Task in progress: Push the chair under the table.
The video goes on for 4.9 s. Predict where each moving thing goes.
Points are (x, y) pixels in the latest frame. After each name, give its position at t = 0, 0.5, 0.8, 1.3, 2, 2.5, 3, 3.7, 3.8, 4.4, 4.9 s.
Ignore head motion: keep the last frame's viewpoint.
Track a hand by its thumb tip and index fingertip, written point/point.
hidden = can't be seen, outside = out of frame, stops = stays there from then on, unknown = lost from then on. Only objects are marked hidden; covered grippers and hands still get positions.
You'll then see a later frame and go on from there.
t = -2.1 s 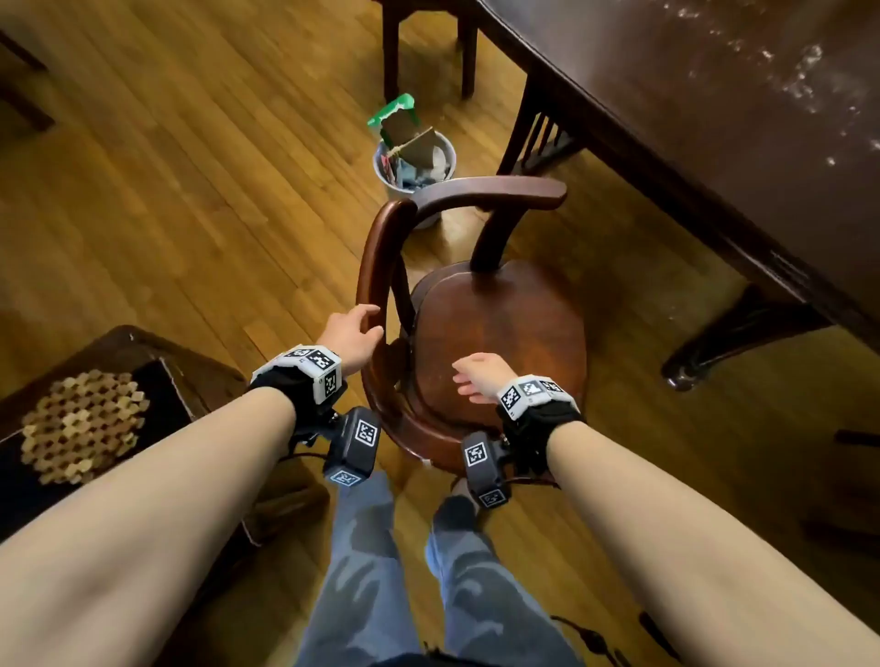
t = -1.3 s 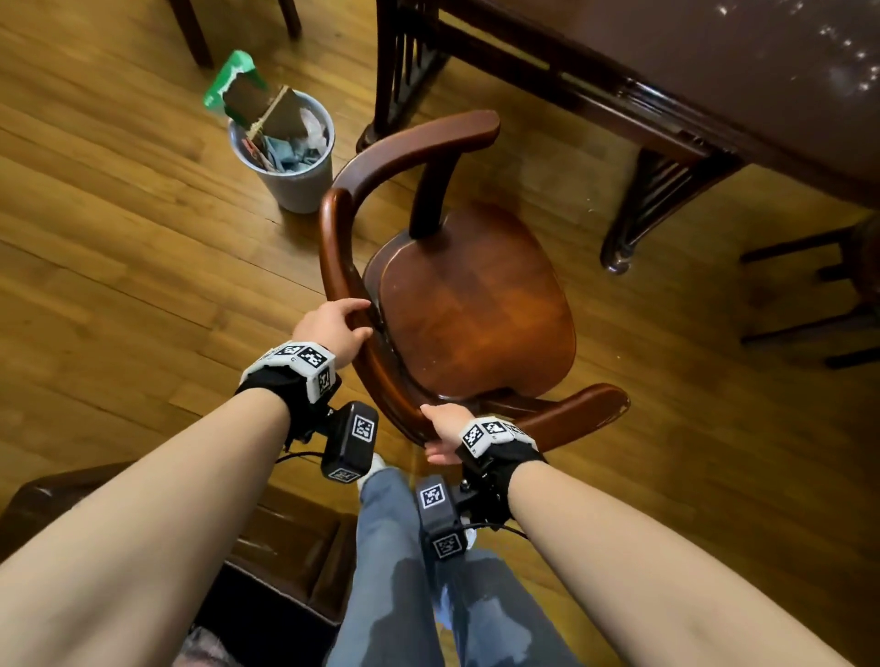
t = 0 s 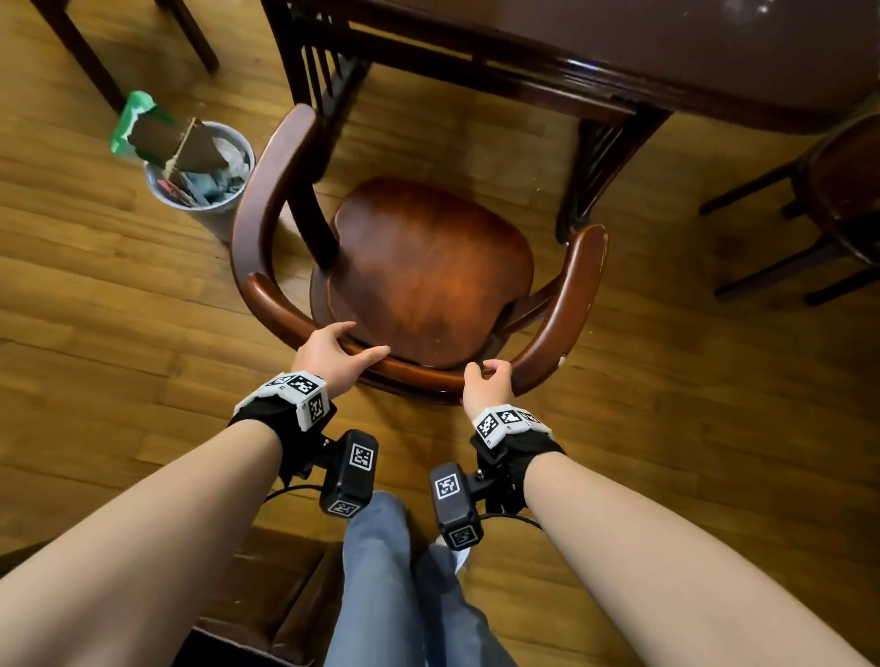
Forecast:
dark wooden armchair: (421, 275) (429, 214) (447, 168) (470, 139) (468, 141) (468, 141) (468, 141) hidden hidden hidden hidden
left hand: (387, 343)/(352, 321) (408, 245)/(377, 236) (440, 173)/(407, 168) (493, 105)/(457, 108) (397, 99)/(385, 115) (45, 111)/(57, 134) outside outside outside outside outside
right hand: (472, 364)/(482, 363) (488, 278)/(495, 283) (515, 215)/(516, 220) (561, 131)/(560, 140) (463, 95)/(451, 98) (162, 117)/(142, 116) outside outside outside outside outside

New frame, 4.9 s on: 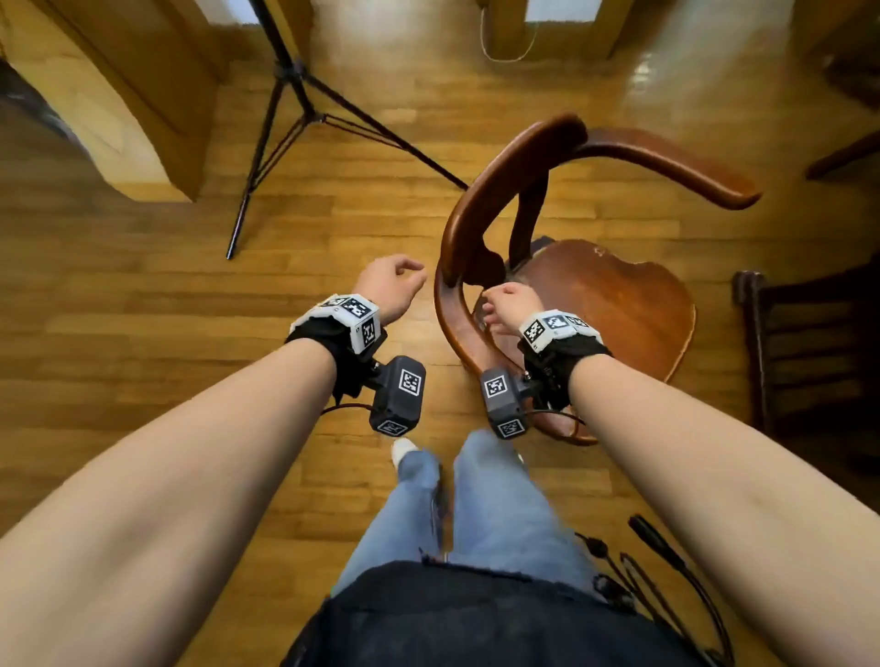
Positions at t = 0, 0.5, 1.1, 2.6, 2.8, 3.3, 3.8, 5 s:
wooden armchair with worn seat: (584, 282) (584, 282) (582, 308) (574, 332) (588, 336) (687, 344) (754, 354) (670, 339)
left hand: (424, 268)/(422, 265) (475, 168)/(480, 174) (541, 144)/(558, 149) (490, 227)/(491, 219) (517, 231)/(516, 225) (676, 262)/(664, 254) (796, 276)/(777, 269) (779, 0)/(767, 7)
right hand: (484, 294)/(479, 301) (506, 242)/(497, 240) (519, 242)/(519, 242) (477, 303)/(483, 313) (507, 313)/(508, 322) (681, 350)/(679, 360) (804, 364)/(795, 372) (807, 53)/(796, 55)

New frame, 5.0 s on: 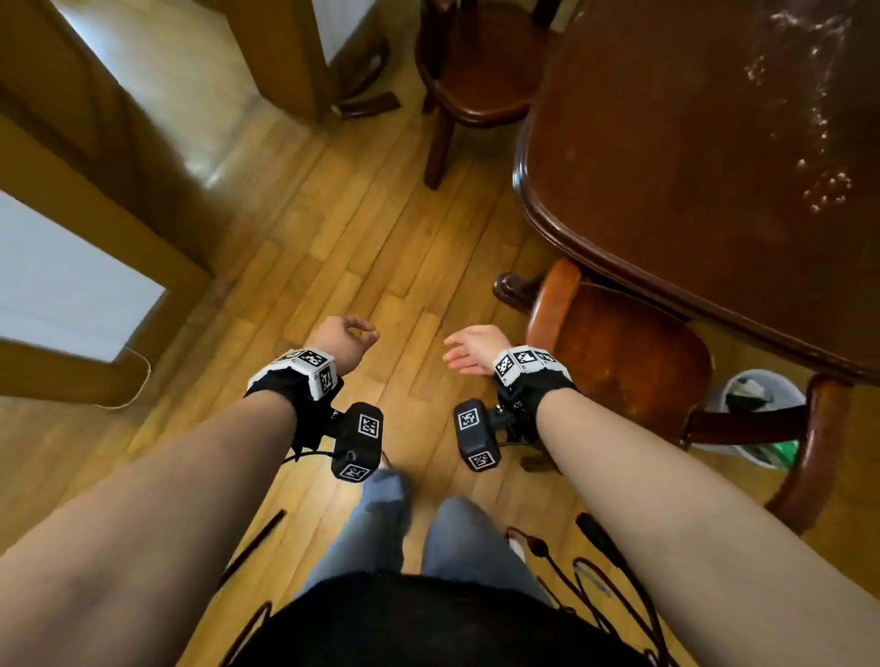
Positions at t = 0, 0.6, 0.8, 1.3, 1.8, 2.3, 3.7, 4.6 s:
dark wooden armchair: (484, 58) (484, 58) (484, 58) (484, 58) (484, 58) (493, 41) (506, 22) (556, 28)
left hand: (377, 330)/(372, 334) (338, 114)/(332, 132) (337, 38)/(332, 59) outside outside outside outside outside
right hand: (450, 339)/(442, 341) (387, 143)/(383, 149) (383, 67)/(377, 73) outside outside outside outside outside/(528, 17)

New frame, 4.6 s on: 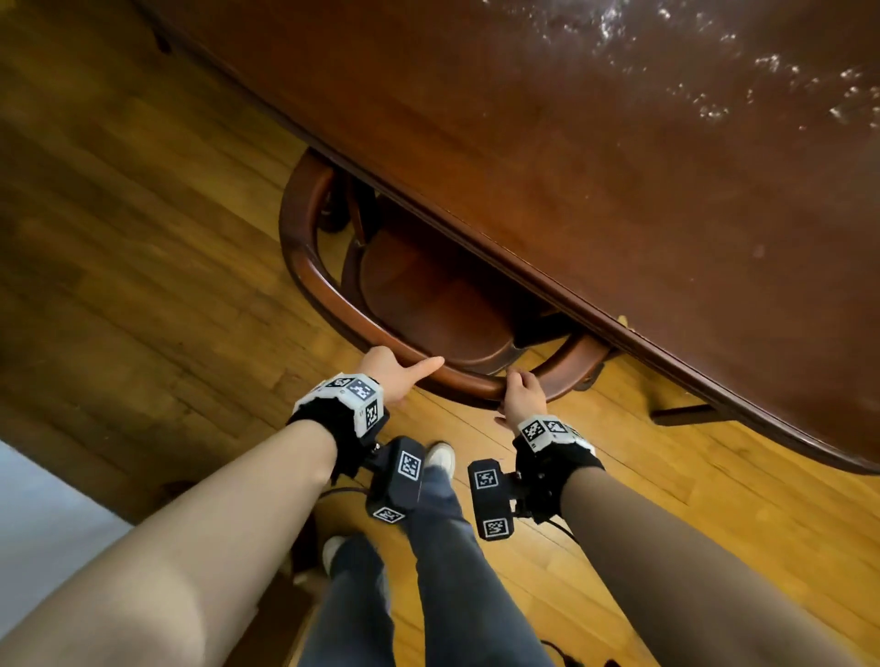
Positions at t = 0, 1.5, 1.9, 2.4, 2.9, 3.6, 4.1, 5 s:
dark wooden armchair: (429, 296) (87, 51) hidden hidden hidden hidden hidden hidden
left hand: (441, 356)/(402, 385) outside outside outside outside outside outside outside
right hand: (510, 370)/(507, 368) outside outside outside outside outside outside outside

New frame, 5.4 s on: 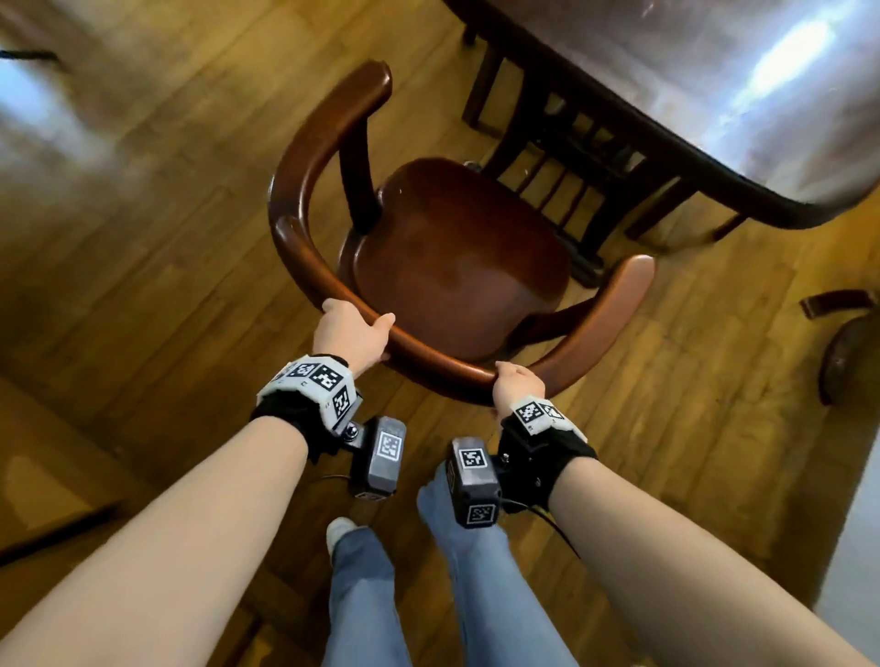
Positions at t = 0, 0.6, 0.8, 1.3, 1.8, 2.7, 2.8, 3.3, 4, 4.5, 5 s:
dark wooden armchair: (447, 264) (501, 228) (489, 225) (499, 202) (530, 173) (477, 98) (477, 98) (509, 127) (530, 154) (529, 155) (522, 156)
left hand: (386, 311)/(354, 314) (445, 252)/(400, 260) (407, 218)/(375, 229) (424, 204)/(407, 216) (476, 192)/(452, 214) (287, 18)/(278, 46) (293, 17)/(287, 45) (443, 147)/(439, 144) (441, 148)/(435, 150) (449, 187)/(452, 194) (423, 166)/(430, 178)
right hand: (498, 359)/(487, 363) (545, 301)/(549, 302) (514, 299)/(526, 299) (543, 280)/(547, 281) (590, 247)/(597, 246) (353, 82)/(344, 97) (357, 76)/(354, 80) (564, 248)/(589, 258) (538, 239)/(542, 263) (585, 255)/(588, 258) (566, 272)/(571, 274)

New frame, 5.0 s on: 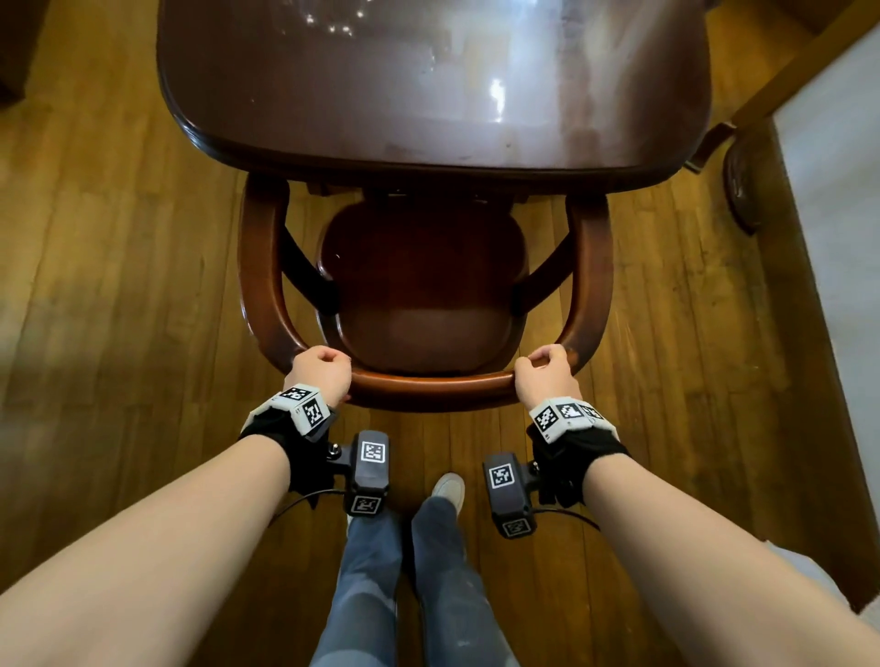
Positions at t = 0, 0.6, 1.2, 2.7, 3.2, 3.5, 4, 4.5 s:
dark wooden armchair: outside outside outside outside outside outside outside (241, 3)
dark wooden armchair: (424, 292) (423, 278) (426, 278) (483, 375) (483, 375) hidden hidden hidden
left hand: (339, 352)/(351, 354) (366, 324)/(328, 326) (388, 339)/(342, 336) outside outside outside outside outside
right hand: (529, 363)/(533, 358) (516, 337)/(529, 341) (523, 335)/(529, 345) outside outside outside outside outside

